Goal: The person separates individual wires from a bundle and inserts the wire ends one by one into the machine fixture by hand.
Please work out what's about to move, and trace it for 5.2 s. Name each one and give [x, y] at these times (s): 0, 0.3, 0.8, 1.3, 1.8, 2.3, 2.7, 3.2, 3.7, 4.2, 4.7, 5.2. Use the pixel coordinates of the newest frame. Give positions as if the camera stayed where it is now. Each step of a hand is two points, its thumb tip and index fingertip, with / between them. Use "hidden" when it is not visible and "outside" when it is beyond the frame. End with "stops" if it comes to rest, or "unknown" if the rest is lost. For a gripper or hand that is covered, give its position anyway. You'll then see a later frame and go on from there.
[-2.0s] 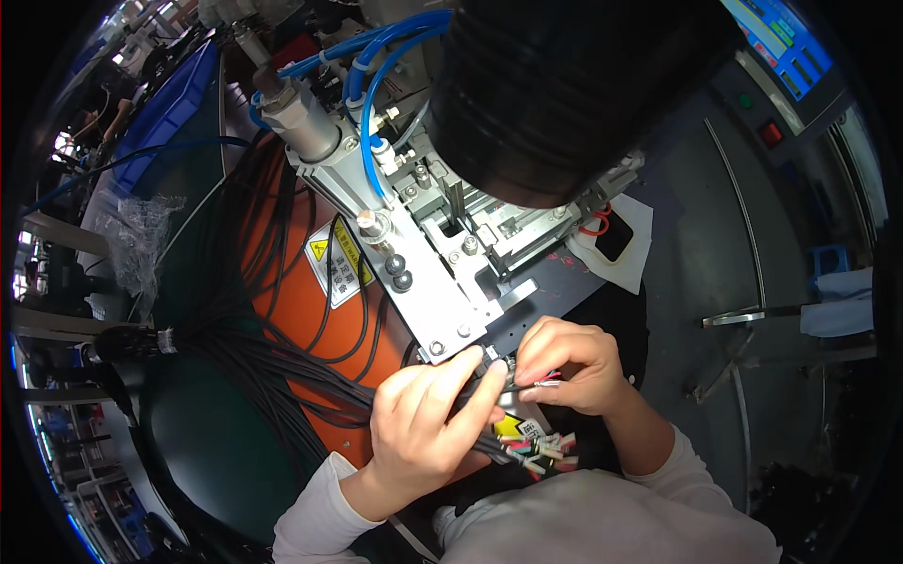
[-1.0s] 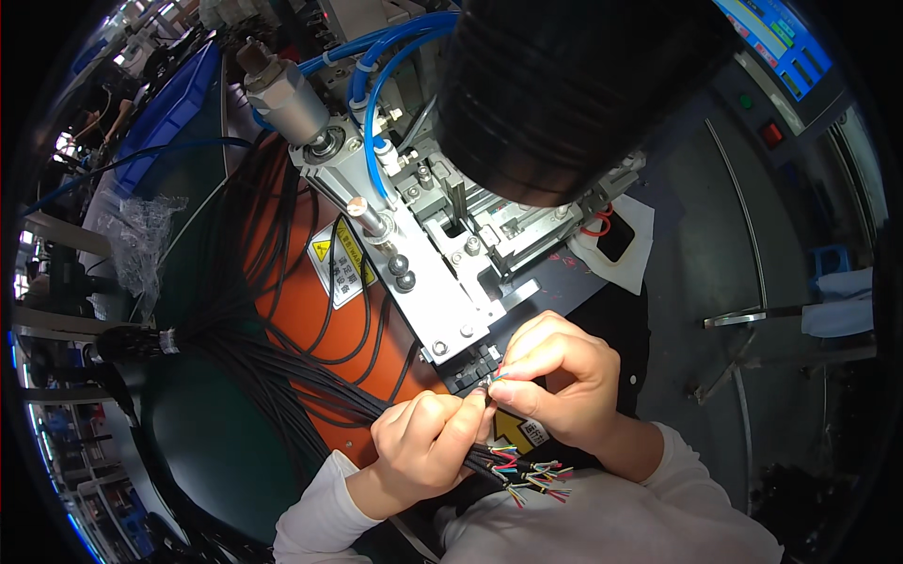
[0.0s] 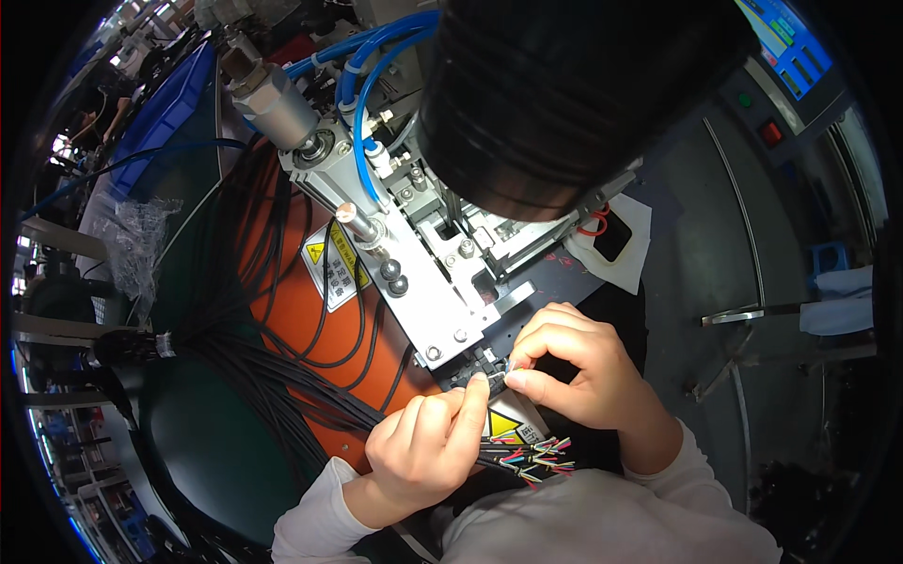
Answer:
left hand: [459, 402]/[476, 374] [465, 400]/[474, 370] [459, 390]/[481, 366] [469, 398]/[492, 363] [465, 391]/[478, 363] [446, 401]/[444, 374] [477, 406]/[485, 376] [482, 405]/[474, 387] [472, 405]/[485, 378] [468, 404]/[483, 363] [462, 391]/[480, 359] [458, 402]/[456, 376]
right hand: [508, 385]/[524, 371] [498, 378]/[518, 367] [510, 362]/[515, 355] [506, 360]/[517, 358] [504, 348]/[507, 348] [502, 393]/[490, 378] [503, 400]/[520, 384] [486, 401]/[492, 381] [518, 388]/[521, 381] [507, 360]/[513, 357] [503, 348]/[505, 348] [527, 415]/[525, 400]

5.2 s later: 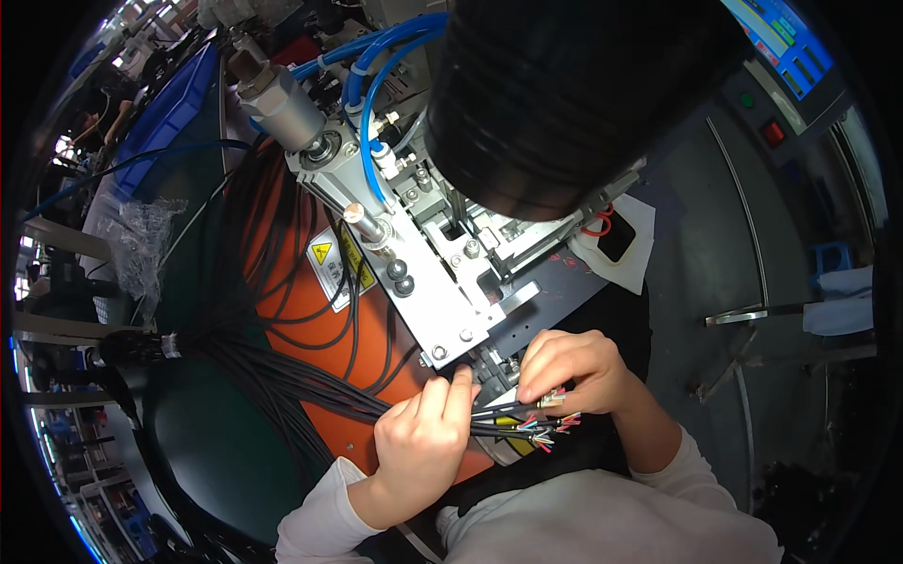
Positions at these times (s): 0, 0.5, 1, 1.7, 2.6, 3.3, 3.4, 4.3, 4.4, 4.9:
left hand: [462, 401]/[461, 375] [506, 417]/[486, 377] [490, 406]/[479, 389] [479, 403]/[499, 364] [459, 396]/[472, 370] [489, 406]/[482, 385] [486, 406]/[477, 391] [479, 400]/[503, 377] [482, 404]/[503, 372] [470, 391]/[493, 359]
right hand: [531, 414]/[529, 399] [490, 406]/[506, 377] [500, 381]/[517, 367] [508, 349]/[514, 345] [498, 347]/[505, 335] [494, 385]/[504, 364] [489, 402]/[495, 388] [522, 369]/[526, 359] [512, 362]/[517, 354] [509, 347]/[514, 346]

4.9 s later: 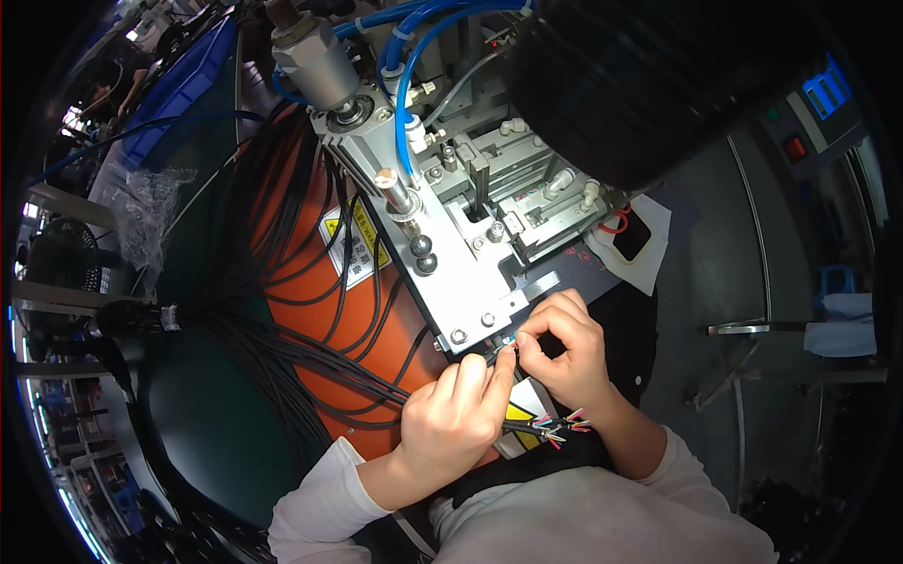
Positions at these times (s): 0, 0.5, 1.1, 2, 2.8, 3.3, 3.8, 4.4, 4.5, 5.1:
left hand: [479, 380]/[505, 348] [471, 388]/[477, 365] [505, 398]/[503, 366] [508, 413]/[496, 362] [481, 385]/[505, 352] [478, 378]/[509, 347] [480, 381]/[506, 349] [462, 390]/[466, 366] [460, 384]/[460, 365] [503, 393]/[497, 374]
right hand: [521, 337]/[527, 337] [514, 334]/[519, 329] [504, 392]/[522, 366] [525, 376]/[536, 368] [521, 348]/[532, 347] [519, 343]/[528, 341] [520, 340]/[528, 338] [519, 334]/[522, 330] [533, 369]/[531, 346] [509, 371]/[522, 354]

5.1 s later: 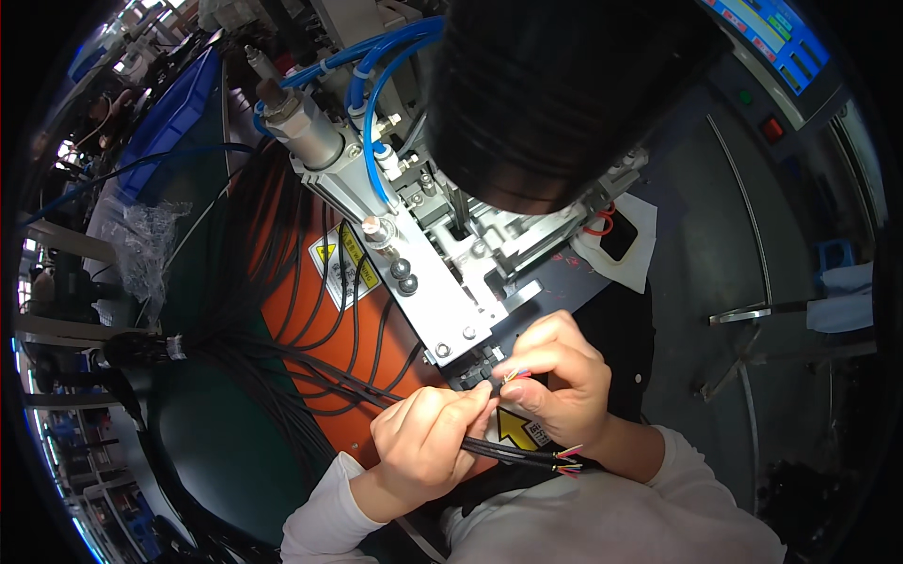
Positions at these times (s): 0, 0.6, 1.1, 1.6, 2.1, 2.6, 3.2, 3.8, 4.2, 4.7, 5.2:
left hand: [493, 401]/[485, 383] [474, 401]/[485, 375] [486, 401]/[505, 369] [473, 394]/[498, 360] [471, 393]/[482, 364] [500, 397]/[495, 369] [496, 410]/[490, 392] [469, 398]/[470, 388] [483, 408]/[501, 370] [471, 389]/[494, 359] [469, 395]/[480, 366]
right hand: [496, 380]/[507, 363] [515, 386]/[534, 377] [514, 367]/[518, 358] [509, 350]/[518, 346] [505, 338]/[513, 338] [537, 406]/[540, 387] [499, 392]/[517, 366] [511, 380]/[527, 368] [516, 355]/[522, 351] [510, 348]/[518, 348] [505, 341]/[514, 341]

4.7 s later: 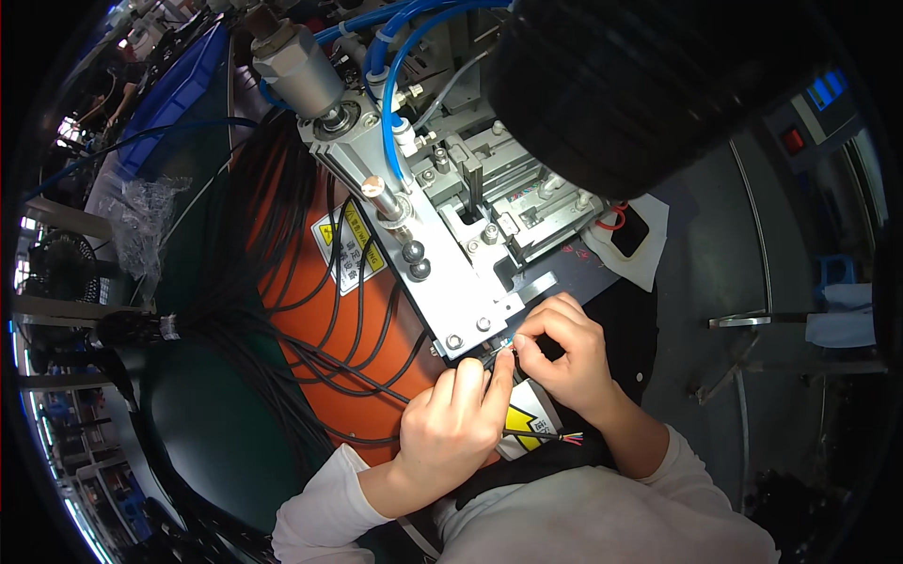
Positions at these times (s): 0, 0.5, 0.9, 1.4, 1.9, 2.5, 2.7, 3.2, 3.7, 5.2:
bundle of black cables with colored wire ends: [306, 354] [305, 351] [305, 352] [301, 354] [300, 358] [297, 365] [298, 366] [298, 367] [217, 332] [210, 364]
left hand: [476, 381]/[503, 350] [475, 387]/[488, 357] [461, 388]/[468, 358] [499, 404]/[498, 391] [486, 396]/[486, 394] [488, 397]/[518, 367] [486, 386]/[509, 354] [484, 377]/[503, 348] [446, 387]/[445, 364] [275, 474]/[250, 459]
right hand: [519, 340]/[526, 340] [514, 333]/[522, 333] [550, 430]/[552, 412] [507, 391]/[535, 370] [504, 381]/[523, 375] [533, 356]/[534, 351] [521, 341]/[527, 338] [520, 335]/[522, 340] [549, 307]/[549, 313] [516, 436]/[527, 430]

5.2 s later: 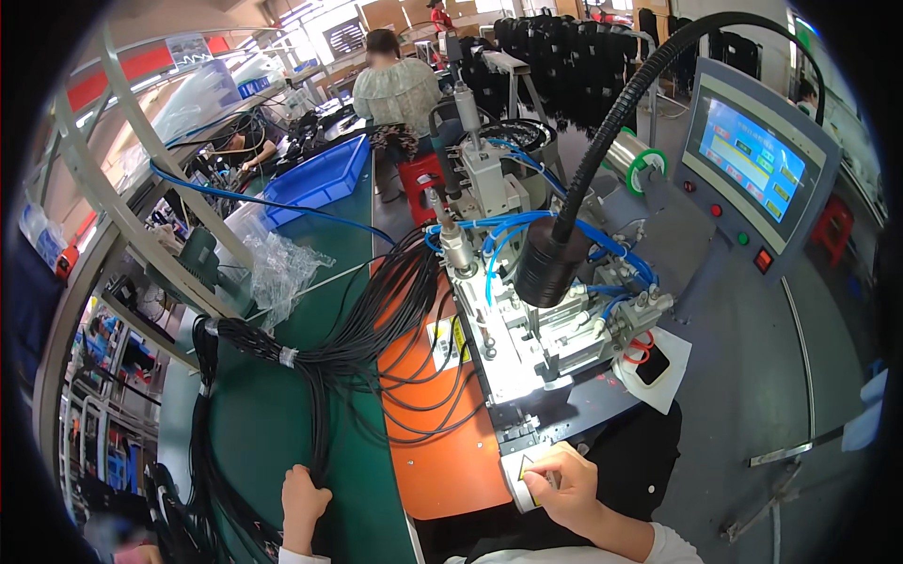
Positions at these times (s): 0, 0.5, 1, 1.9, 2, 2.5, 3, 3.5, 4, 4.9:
bundle of black cables with colored wire ends: [317, 388] [385, 396] [417, 400] [431, 379] [432, 378] [432, 379] [430, 385] [421, 390] [426, 386] [428, 376]
left hand: [319, 491]/[303, 472] [428, 484]/[423, 452] [514, 485]/[532, 468] [521, 455]/[520, 430] [520, 453]/[517, 432] [513, 455]/[515, 439] [519, 448]/[533, 433] [513, 451]/[527, 427] [510, 441]/[523, 421] [524, 453]/[524, 427]
right hand: [524, 477]/[533, 473] [448, 516]/[431, 473] [575, 451]/[545, 473] [524, 446]/[536, 426] [524, 437]/[537, 418] [526, 439]/[536, 431] [547, 433]/[552, 429] [544, 428]/[548, 426] [539, 421]/[544, 419] [528, 443]/[534, 423]

